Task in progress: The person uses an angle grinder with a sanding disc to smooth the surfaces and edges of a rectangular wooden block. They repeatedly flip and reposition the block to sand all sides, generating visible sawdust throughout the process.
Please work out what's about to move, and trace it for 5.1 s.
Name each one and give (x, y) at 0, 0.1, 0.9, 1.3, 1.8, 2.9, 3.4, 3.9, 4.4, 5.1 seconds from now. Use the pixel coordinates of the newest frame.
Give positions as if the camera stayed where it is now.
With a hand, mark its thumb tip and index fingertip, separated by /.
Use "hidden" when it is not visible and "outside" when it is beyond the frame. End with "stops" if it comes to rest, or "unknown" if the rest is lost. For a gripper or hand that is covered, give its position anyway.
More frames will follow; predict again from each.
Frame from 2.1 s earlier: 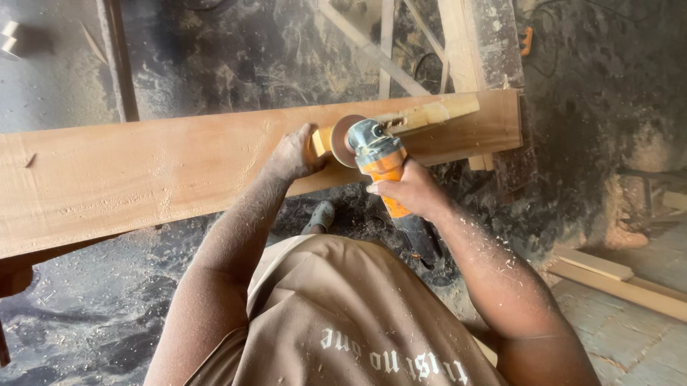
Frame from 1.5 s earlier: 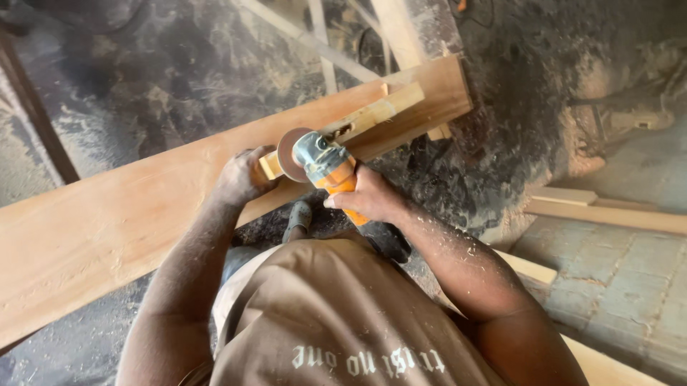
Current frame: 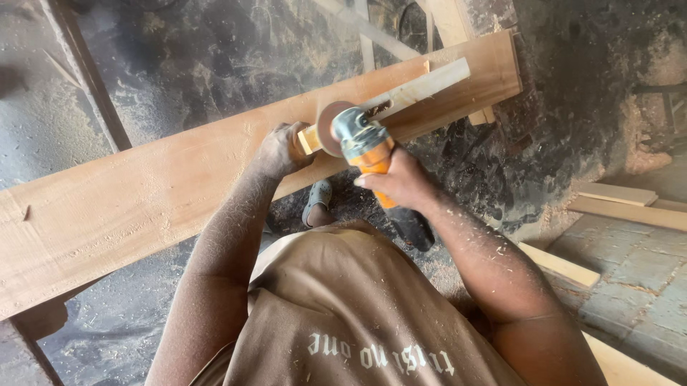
orange angle grinder: (374, 164) (363, 167) (361, 159) (467, 125) (456, 127) (482, 122) (404, 142) (391, 139) (490, 115) (479, 150)
slotted rectangular wooden block: (386, 105) (387, 102) (378, 105) (367, 119) (376, 109) (375, 110) (379, 108) (375, 105) (371, 116) (335, 139)
left hand: (312, 154)/(308, 127) (311, 154)/(308, 128) (306, 156)/(302, 128) (308, 166)/(301, 136) (307, 161)/(301, 134) (304, 161)/(295, 130) (307, 159)/(301, 130) (300, 159)/(294, 128) (304, 170)/(297, 139) (222, 171)/(236, 133)
right hand: (360, 184)/(365, 161) (350, 186)/(356, 160) (346, 177)/(352, 151) (451, 130)/(457, 119) (441, 136)/(443, 126) (467, 127)/(473, 117) (392, 160)/(393, 136) (381, 160)/(382, 144) (474, 118)/(479, 109) (470, 151)/(468, 140)

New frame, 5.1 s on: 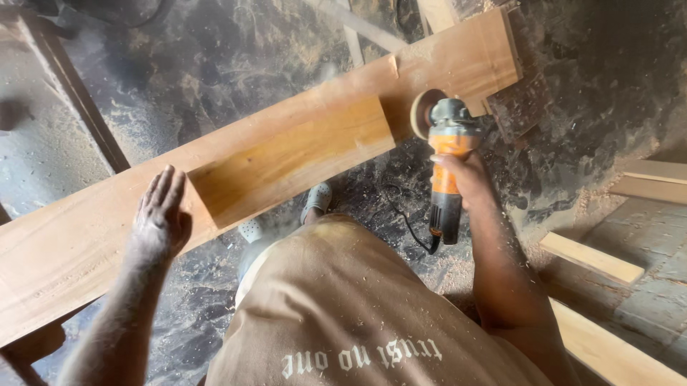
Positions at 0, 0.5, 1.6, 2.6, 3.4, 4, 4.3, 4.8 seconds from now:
orange angle grinder: (449, 157) (293, 173) (394, 136) (361, 167) (401, 166) (304, 225) (334, 208) (410, 156)
slotted rectangular wooden block: (292, 158) (268, 153) (297, 154) (285, 154) (287, 156) (296, 148) (289, 151) (281, 155)
left hand: (173, 204)/(180, 167) (192, 171)/(169, 159) (193, 181)/(180, 166) (194, 178)/(179, 164) (190, 177)/(175, 162) (209, 180)/(200, 162) (201, 185)/(192, 167) (189, 190)/(179, 171)
right hand: (435, 160)/(437, 145) (280, 192)/(284, 171) (378, 141)/(385, 128) (346, 179)/(355, 161) (383, 169)/(391, 160) (294, 244)/(302, 228) (321, 226)/(331, 206) (392, 157)/(401, 150)

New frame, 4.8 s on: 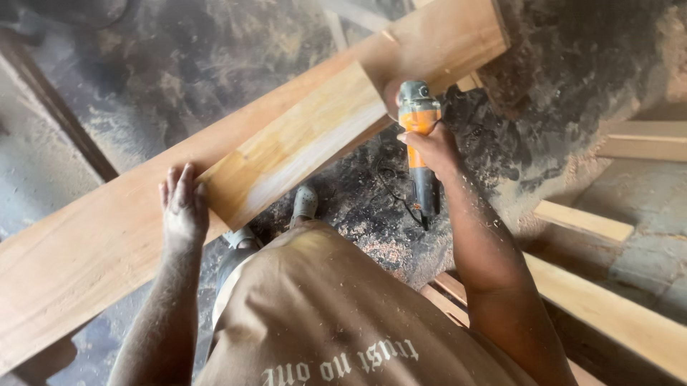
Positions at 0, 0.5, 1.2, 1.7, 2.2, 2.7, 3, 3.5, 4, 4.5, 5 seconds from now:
orange angle grinder: (420, 135) (436, 135) (297, 175) (261, 179) (323, 153) (316, 160) (306, 171) (290, 181) (270, 194) (344, 162) (338, 171)
slotted rectangular wooden block: (296, 143) (290, 139) (287, 139) (283, 139) (285, 140) (292, 132) (286, 133) (295, 132) (290, 135) stops
left hand: (201, 186)/(189, 167) (247, 225)/(205, 194) (237, 208)/(214, 181) (237, 206)/(216, 182) (241, 205)/(218, 179) (196, 200)/(200, 175) (180, 125)/(190, 113) (182, 117)/(203, 114) (177, 120)/(199, 118) (198, 144)/(192, 126) (202, 151)/(192, 128)
right hand: (402, 137)/(410, 130) (428, 143)/(428, 130) (285, 195)/(288, 169) (244, 199)/(252, 169) (309, 167)/(317, 150) (306, 177)/(312, 158) (291, 189)/(297, 171) (273, 202)/(283, 183) (259, 213)/(269, 187) (327, 174)/(335, 164) (324, 188)/(332, 175)

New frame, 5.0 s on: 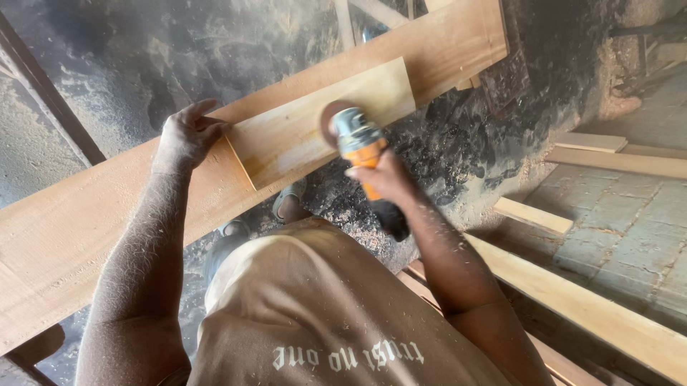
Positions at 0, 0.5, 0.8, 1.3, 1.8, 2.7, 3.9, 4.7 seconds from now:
orange angle grinder: (366, 160) (349, 170) (310, 185) (304, 186) (422, 148) (314, 196) (349, 187) (328, 209)
left hand: (226, 129)/(214, 103) (221, 112)/(220, 100) (218, 101)/(227, 97) (225, 111)/(223, 103) (237, 134)/(230, 116) (234, 123)/(231, 105) (229, 128)/(222, 109) (228, 127)/(221, 108)
right hand: (353, 175)/(358, 163) (334, 186)/(339, 172) (299, 207)/(309, 184) (292, 205)/(302, 173) (406, 149)/(411, 142) (298, 219)/(310, 189) (334, 205)/(342, 186) (311, 226)/(326, 198)

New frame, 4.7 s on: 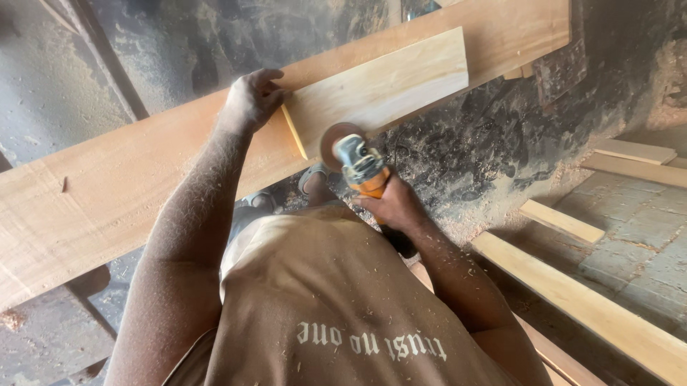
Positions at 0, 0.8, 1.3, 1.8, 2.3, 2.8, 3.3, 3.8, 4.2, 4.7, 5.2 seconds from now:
orange angle grinder: (372, 186) (463, 141) (349, 178) (473, 136) (404, 119) (487, 129) (486, 161) (481, 157) (493, 148) (408, 113) (449, 101)
slotted rectangular wooden block: (379, 90) (380, 96) (371, 90) (357, 109) (356, 107) (376, 100) (386, 110) (360, 90) (346, 96) (333, 94) (335, 99)
left hand: (284, 95)/(279, 76) (280, 100)/(275, 81) (277, 102)/(269, 83) (265, 114)/(257, 95) (260, 112)/(250, 93) (354, 141)/(345, 88) (374, 143)/(379, 92) (356, 121)/(343, 96) (321, 121)/(310, 73) (269, 153)/(237, 139) (274, 153)/(239, 137)
right hand: (355, 201)/(371, 176) (450, 144)/(454, 137) (341, 198)/(353, 159) (458, 136)/(463, 131) (395, 134)/(402, 109) (480, 130)/(481, 120) (479, 162)/(480, 151) (474, 155)/(474, 144) (484, 149)/(482, 132) (396, 131)/(397, 115) (432, 106)/(435, 94)

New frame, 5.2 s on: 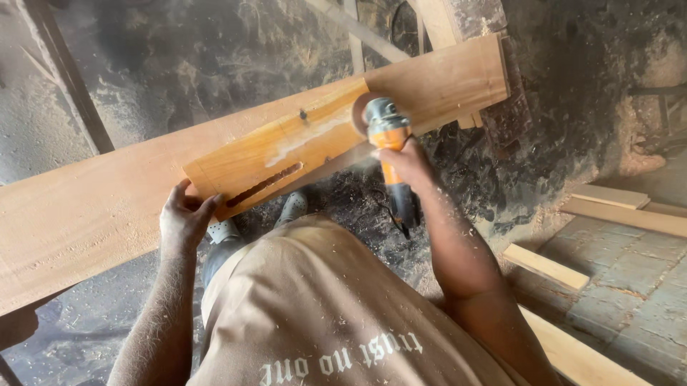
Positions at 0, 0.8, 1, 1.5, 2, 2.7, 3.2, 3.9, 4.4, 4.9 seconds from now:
orange angle grinder: (392, 149) (368, 148) (389, 140) (346, 158) (364, 138) (372, 122) (388, 115) (332, 140) (363, 137) (360, 133)
right hand: (375, 153)/(380, 142) (351, 155)/(357, 139) (372, 145)/(377, 136) (331, 172)/(335, 155) (350, 146)/(355, 137) (353, 125)/(360, 116) (371, 116)/(376, 107) (315, 151)/(321, 136) (350, 147)/(356, 136) (344, 143)/(351, 131)

